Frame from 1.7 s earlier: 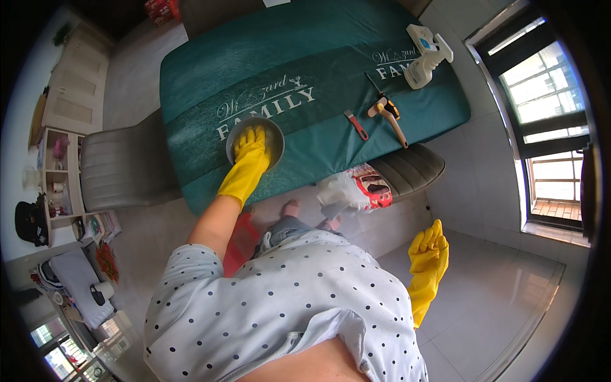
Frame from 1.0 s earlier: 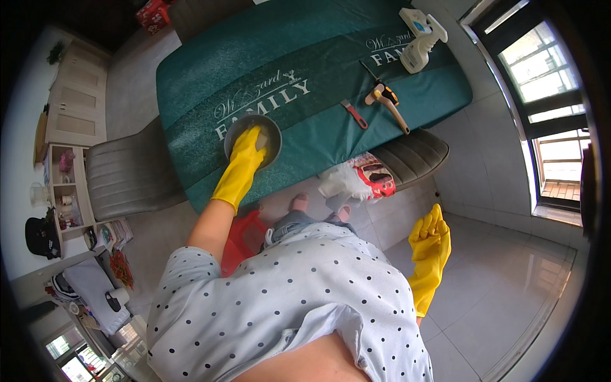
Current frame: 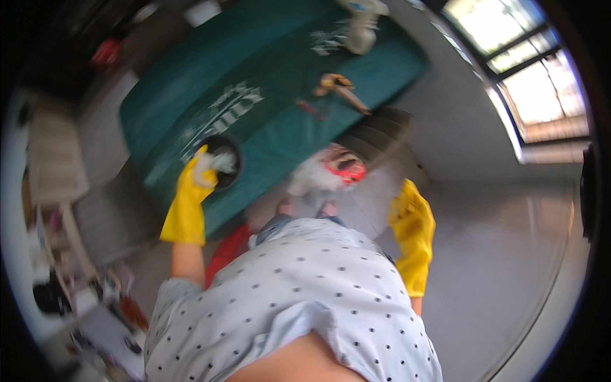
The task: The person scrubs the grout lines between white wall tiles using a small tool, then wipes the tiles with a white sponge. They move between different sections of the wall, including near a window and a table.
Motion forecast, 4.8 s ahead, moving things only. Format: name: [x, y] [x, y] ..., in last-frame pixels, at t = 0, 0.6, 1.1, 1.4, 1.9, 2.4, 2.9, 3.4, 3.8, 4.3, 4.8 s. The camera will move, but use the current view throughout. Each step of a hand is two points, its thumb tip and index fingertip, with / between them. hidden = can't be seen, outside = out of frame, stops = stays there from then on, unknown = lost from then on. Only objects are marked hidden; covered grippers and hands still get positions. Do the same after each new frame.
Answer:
white rectangular sponge: [203, 170] [220, 172] hidden hidden hidden hidden hidden [378, 142] [450, 158] [462, 141] [466, 115]
left hand: [211, 173]/[211, 162] [221, 149]/[217, 138] [284, 119]/[283, 107] [298, 118]/[299, 107] [315, 133]/[315, 124] [244, 132]/[243, 126] [201, 139]/[198, 135] [378, 112]/[394, 125] [451, 150]/[448, 143] [465, 137]/[460, 132] [433, 106]/[435, 110]
right hand: [420, 194]/[407, 183] [423, 207]/[407, 193] [409, 213]/[396, 193] [400, 218]/[389, 194] [382, 226]/[378, 202] [385, 212]/[375, 197] [387, 219]/[374, 205] [422, 176]/[414, 166] [456, 165]/[450, 159] [454, 143]/[459, 141] [467, 114]/[471, 113]

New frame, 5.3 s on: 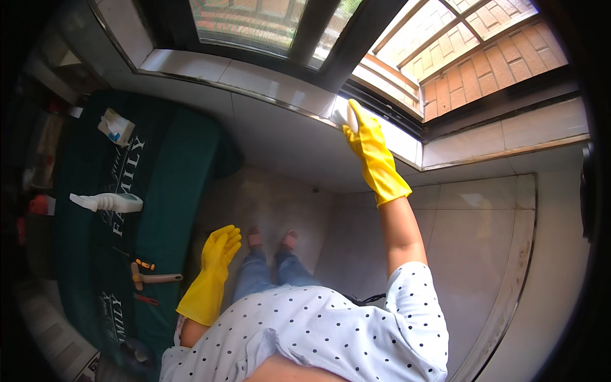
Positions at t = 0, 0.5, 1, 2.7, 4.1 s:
white rectangular sponge: [349, 118] [355, 117] [359, 116] [403, 169] [262, 125]
left hand: [223, 231]/[230, 227] [220, 238]/[226, 233] [235, 230]/[242, 228] [254, 228]/[260, 229] [278, 183]/[280, 181]
right hand: [347, 124]/[353, 108] [234, 81]/[235, 68] [360, 119]/[363, 108] [398, 173]/[404, 172] [270, 132]/[265, 124]

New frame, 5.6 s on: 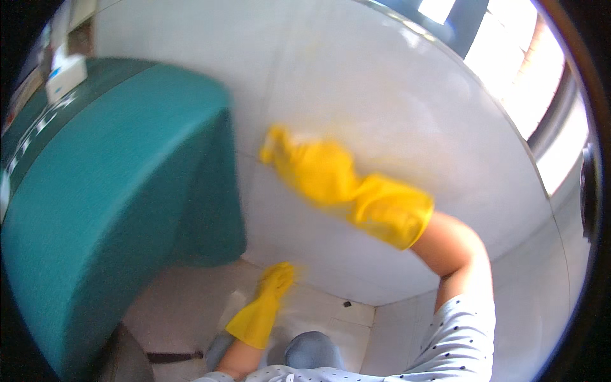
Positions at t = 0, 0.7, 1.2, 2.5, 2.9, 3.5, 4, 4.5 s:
white rectangular sponge: [296, 139] [511, 209] [527, 175] [446, 223] [529, 174] [467, 115] [359, 193] [294, 233]
left hand: [278, 268]/[283, 264] [293, 280]/[294, 277] [292, 284]/[291, 284] [302, 292]/[305, 288] [306, 292]/[310, 289] [312, 291]/[317, 288] [330, 302]/[328, 292] [313, 291]/[317, 285]
right hand: [276, 151]/[278, 135] [497, 214]/[514, 209] [511, 187]/[526, 174] [435, 233]/[450, 219] [501, 182]/[520, 172] [457, 134]/[471, 105] [383, 144]/[373, 114] [279, 238]/[272, 223]

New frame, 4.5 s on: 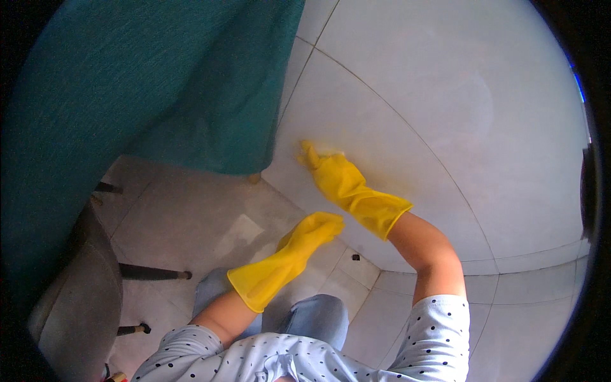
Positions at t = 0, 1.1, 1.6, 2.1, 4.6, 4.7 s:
white rectangular sponge: [329, 153] [343, 143] [330, 121] [315, 75] outside outside
left hand: [331, 227]/[337, 221] [351, 147]/[329, 131] [340, 119]/[336, 115] [337, 95]/[331, 88] outside outside
right hand: [312, 154]/[308, 136] [482, 201]/[483, 171] [487, 210]/[492, 181] [487, 211]/[490, 181] [475, 210]/[476, 183] [480, 210]/[480, 183]

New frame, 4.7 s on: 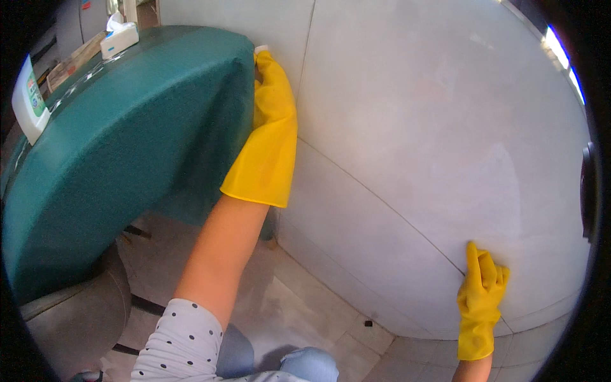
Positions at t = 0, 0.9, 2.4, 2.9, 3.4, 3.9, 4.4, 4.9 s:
white rectangular sponge: [261, 51] [390, 207] [335, 308] [329, 299] [326, 167] [302, 212] [504, 298] [372, 169]
left hand: [281, 62]/[271, 53] [401, 236]/[404, 225] [305, 306]/[305, 286] [308, 328]/[318, 309] [311, 344]/[324, 328] [298, 332]/[319, 326] [301, 338]/[316, 334] [311, 342]/[318, 326]
right hand: [474, 271]/[472, 243] [471, 261]/[466, 234] [340, 314]/[340, 293] [312, 315]/[339, 283] [301, 174]/[298, 151] [294, 223]/[284, 207] [492, 299]/[507, 298] [335, 188]/[335, 167]

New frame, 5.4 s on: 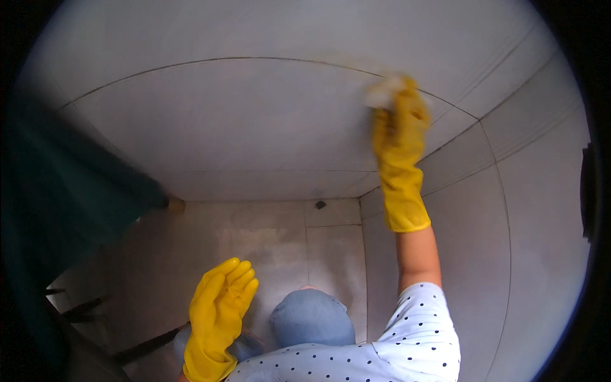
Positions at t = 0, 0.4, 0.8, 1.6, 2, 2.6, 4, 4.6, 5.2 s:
white rectangular sponge: [384, 93] [323, 102] [302, 100] [489, 62] [371, 172] [396, 167] [270, 197] [365, 187] [247, 176]
left hand: [250, 290]/[238, 265] [229, 277]/[231, 256] [193, 272]/[208, 260] [209, 246]/[225, 244] [213, 244]/[225, 244] [209, 251]/[222, 247] [183, 269]/[190, 259] [198, 264]/[207, 257] [203, 269]/[214, 259]
right hand: [384, 103]/[396, 85] [308, 113]/[312, 99] [301, 115]/[307, 91] [470, 67]/[494, 75] [379, 166]/[381, 170] [389, 161]/[398, 166] [260, 213]/[259, 208] [340, 189]/[340, 186] [253, 177]/[241, 176]

